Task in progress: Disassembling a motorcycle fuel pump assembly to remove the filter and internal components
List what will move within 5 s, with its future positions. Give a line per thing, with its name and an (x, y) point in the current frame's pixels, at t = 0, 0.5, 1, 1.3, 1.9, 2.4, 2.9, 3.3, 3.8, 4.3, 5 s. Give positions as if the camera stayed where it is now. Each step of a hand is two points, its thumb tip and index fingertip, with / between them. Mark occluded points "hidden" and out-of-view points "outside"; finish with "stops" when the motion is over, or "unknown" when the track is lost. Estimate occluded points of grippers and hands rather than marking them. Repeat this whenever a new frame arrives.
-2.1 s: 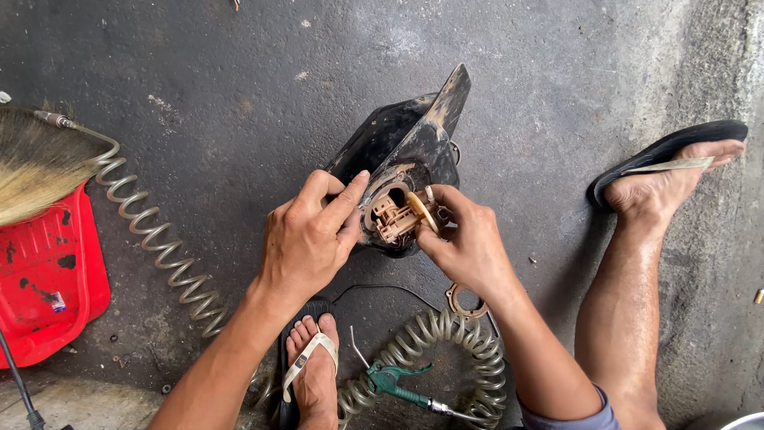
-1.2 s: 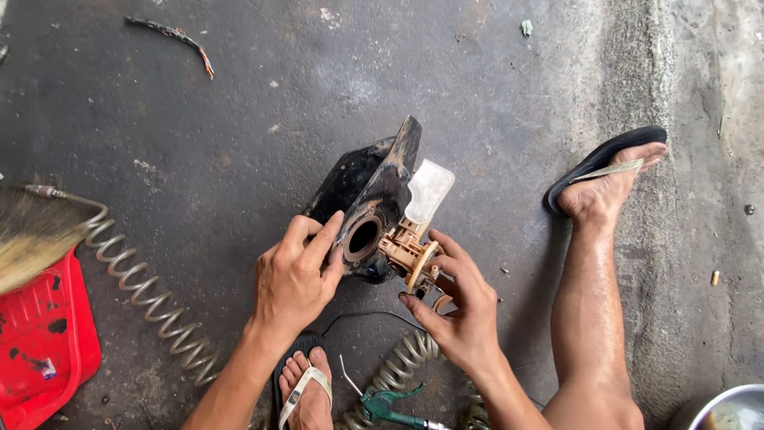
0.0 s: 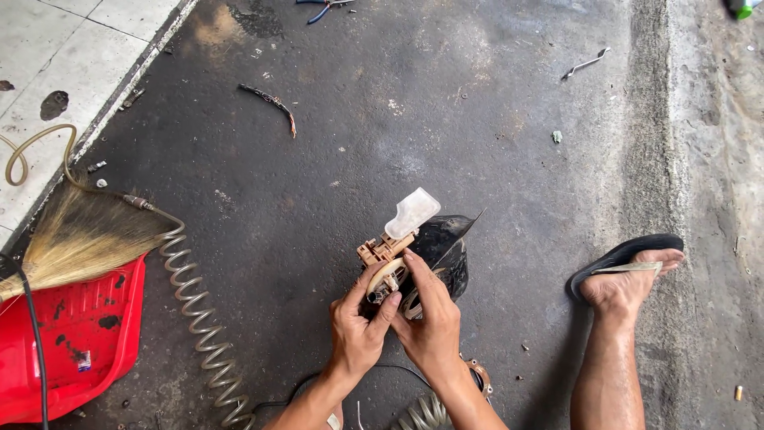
beige fuel pump assembly with white filter: (389, 250) (381, 249) (425, 270) (429, 271) (432, 275) (430, 277) (432, 280) (430, 281) (416, 279) (413, 282) (422, 286)
black fuel tank: (439, 257) (439, 257) (439, 257) (439, 257) (439, 257) (439, 257) (439, 257) (439, 257) (485, 268) (481, 266) (475, 269)
left hand: (397, 298)/(387, 264) (400, 298)/(384, 265) (449, 319)/(433, 283) (453, 323)/(437, 284) (457, 328)/(437, 290) (454, 329)/(436, 292) (455, 331)/(440, 294) (453, 330)/(436, 294) (438, 327)/(419, 293) (434, 333)/(417, 299) (441, 338)/(426, 304)
right hand: (387, 302)/(409, 257) (416, 287)/(424, 253) (464, 306)/(474, 278) (475, 309)/(487, 279) (507, 330)/(517, 315) (468, 305)/(457, 289) (479, 291)/(468, 270) (517, 299)/(510, 274) (461, 316)/(498, 286) (460, 312)/(488, 274) (467, 310)/(493, 271)

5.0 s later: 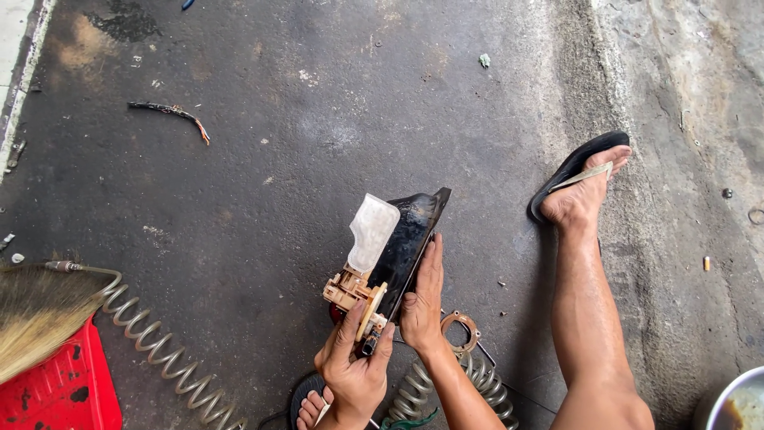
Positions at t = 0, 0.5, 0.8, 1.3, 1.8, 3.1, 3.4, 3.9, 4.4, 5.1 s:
beige fuel pump assembly with white filter: (356, 284) (360, 286) (360, 287) (358, 286) (346, 274) (379, 256) (386, 248) (431, 253) (456, 313) (465, 323)
black fuel tank: (403, 251) (402, 262) (402, 262) (402, 262) (400, 262) (412, 299) (414, 303) (406, 312) (422, 327) (432, 325)
left hand: (389, 331)/(362, 303) (392, 332)/(366, 304) (393, 332)/(368, 304) (391, 330)/(365, 302) (374, 318)/(346, 292) (361, 303)/(362, 262) (365, 284)/(362, 245) (411, 299)/(406, 239) (443, 388)/(435, 326) (445, 391)/(440, 332)
right hand: (409, 294)/(429, 243) (413, 331)/(383, 256) (424, 219)/(411, 151) (398, 230)/(412, 170) (440, 217)/(444, 175) (460, 293)/(508, 273) (458, 287)/(507, 275) (453, 290)/(500, 276) (453, 295)/(500, 281) (455, 295)/(503, 282)

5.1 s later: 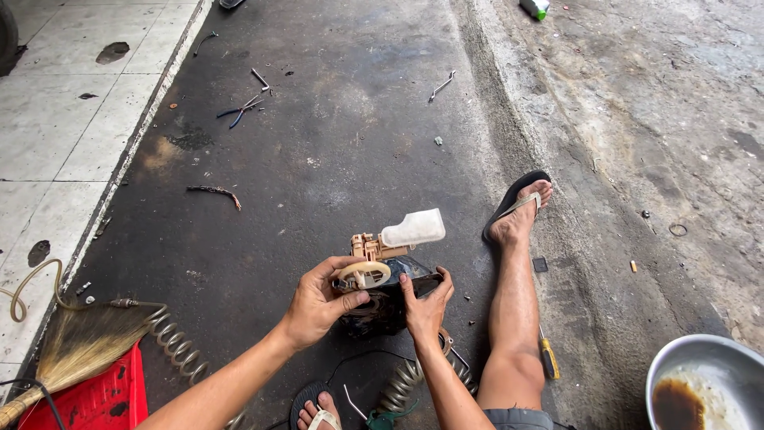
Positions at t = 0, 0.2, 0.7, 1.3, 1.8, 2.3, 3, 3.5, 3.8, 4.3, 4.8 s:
beige fuel pump assembly with white filter: (377, 251) (372, 251) (370, 249) (372, 250) (372, 250) (372, 249) (356, 240) (348, 242) (329, 246) (324, 209) (258, 180)
black fuel tank: (384, 299) (382, 298) (381, 296) (382, 297) (382, 296) (381, 295) (373, 284) (361, 280) (350, 287) (351, 274) (322, 275)
left hand: (369, 296)/(364, 261) (360, 288)/(357, 255) (358, 286)/(354, 253) (359, 289)/(356, 256) (359, 289)/(357, 255) (359, 287)/(357, 255) (347, 274)/(342, 245) (339, 277)/(337, 249) (321, 279)/(320, 254) (324, 240)/(317, 216) (267, 216)/(250, 189)
right hand: (400, 276)/(439, 268) (400, 276)/(440, 268) (401, 277)/(441, 269) (400, 278)/(440, 270) (400, 278)/(440, 270) (400, 278)/(440, 269) (400, 279)/(429, 270) (405, 279)/(411, 274) (395, 300)/(400, 293) (389, 271)/(402, 261) (362, 267)/(381, 260)

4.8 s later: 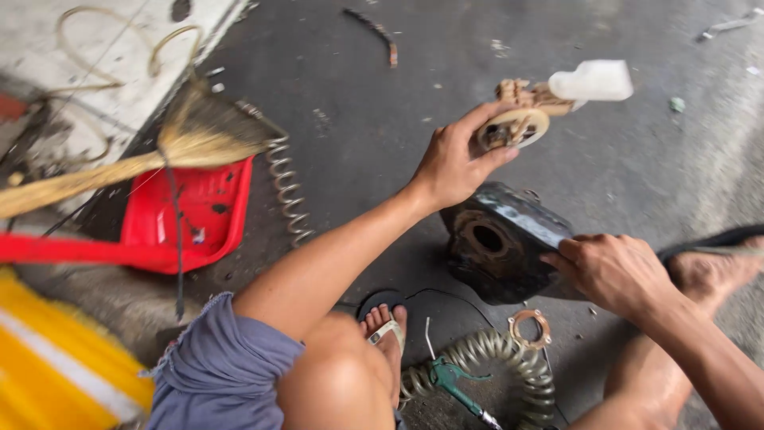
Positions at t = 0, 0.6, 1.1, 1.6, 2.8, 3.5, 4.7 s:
beige fuel pump assembly with white filter: (532, 104) (91, 256) (176, 319) (197, 330) (241, 268) outside (546, 232)
black fuel tank: (507, 245) (276, 329) (124, 376) (145, 296) outside stops
left hand: (510, 154)/(513, 110) (138, 339)/(86, 287) (193, 364)/(168, 332) (220, 367)/(199, 349) (250, 330)/(226, 296) outside/(730, 362) (587, 230)/(586, 204)
right hand: (551, 260)/(574, 263) (414, 240)/(439, 235) (301, 287)/(310, 257) (209, 263)/(191, 257) (498, 289)/(499, 263) outside (676, 415)/(682, 417)

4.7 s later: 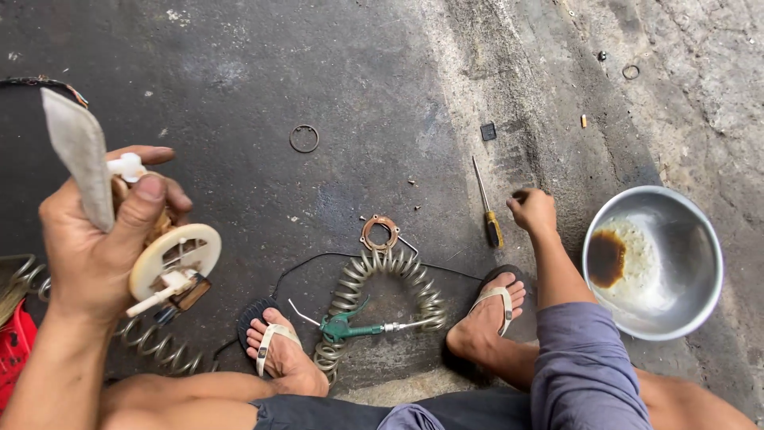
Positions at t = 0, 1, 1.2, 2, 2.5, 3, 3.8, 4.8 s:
beige fuel pump assembly with white filter: (141, 215) (244, 255) (235, 267) (239, 281) (244, 271) (244, 271) (245, 265) (245, 264)
yellow-handled screwdriver: (487, 208) (361, 237) (352, 260) (350, 266) (350, 261) (350, 266) (345, 261) (341, 264)
left hand: (169, 185)/(169, 159) (271, 243)/(264, 213) (268, 257)/(259, 218) (269, 273)/(272, 224) (266, 258)/(269, 221) (263, 258)/(269, 228) (258, 249)/(263, 218) (253, 248)/(257, 214)
right hand: (505, 201)/(511, 198) (382, 280)/(365, 242) (384, 298)/(358, 262) (388, 304)/(359, 276) (382, 302)/(360, 268) (381, 302)/(356, 276) (374, 298)/(348, 273) (364, 302)/(343, 268)

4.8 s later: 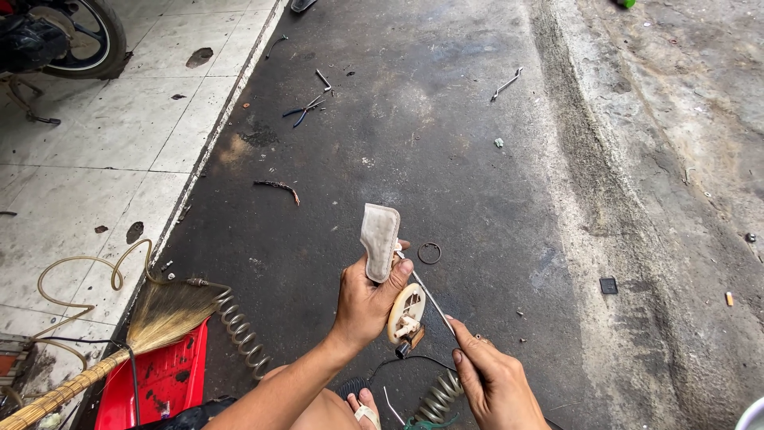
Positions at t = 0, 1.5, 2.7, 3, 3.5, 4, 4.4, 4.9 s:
beige fuel pump assembly with white filter: (394, 279) (392, 250) (393, 250) (393, 250) (387, 254) (382, 250) stops
yellow-handled screwdriver: (446, 321) (463, 310) (438, 311) (438, 307) (438, 302) (419, 305) (414, 303) (410, 303)
left hand: (407, 267)/(410, 252) (402, 268)/(389, 235) (394, 265)/(382, 255) (395, 265)/(381, 255) (385, 272)/(372, 262) (384, 268)/(367, 260) stops
right hand: (459, 358)/(449, 323) (483, 358)/(472, 313) (456, 360)/(444, 320) (454, 354)/(442, 317) (461, 351)/(443, 315) (433, 355)/(424, 316) (425, 354)/(417, 313) (423, 352)/(415, 311)

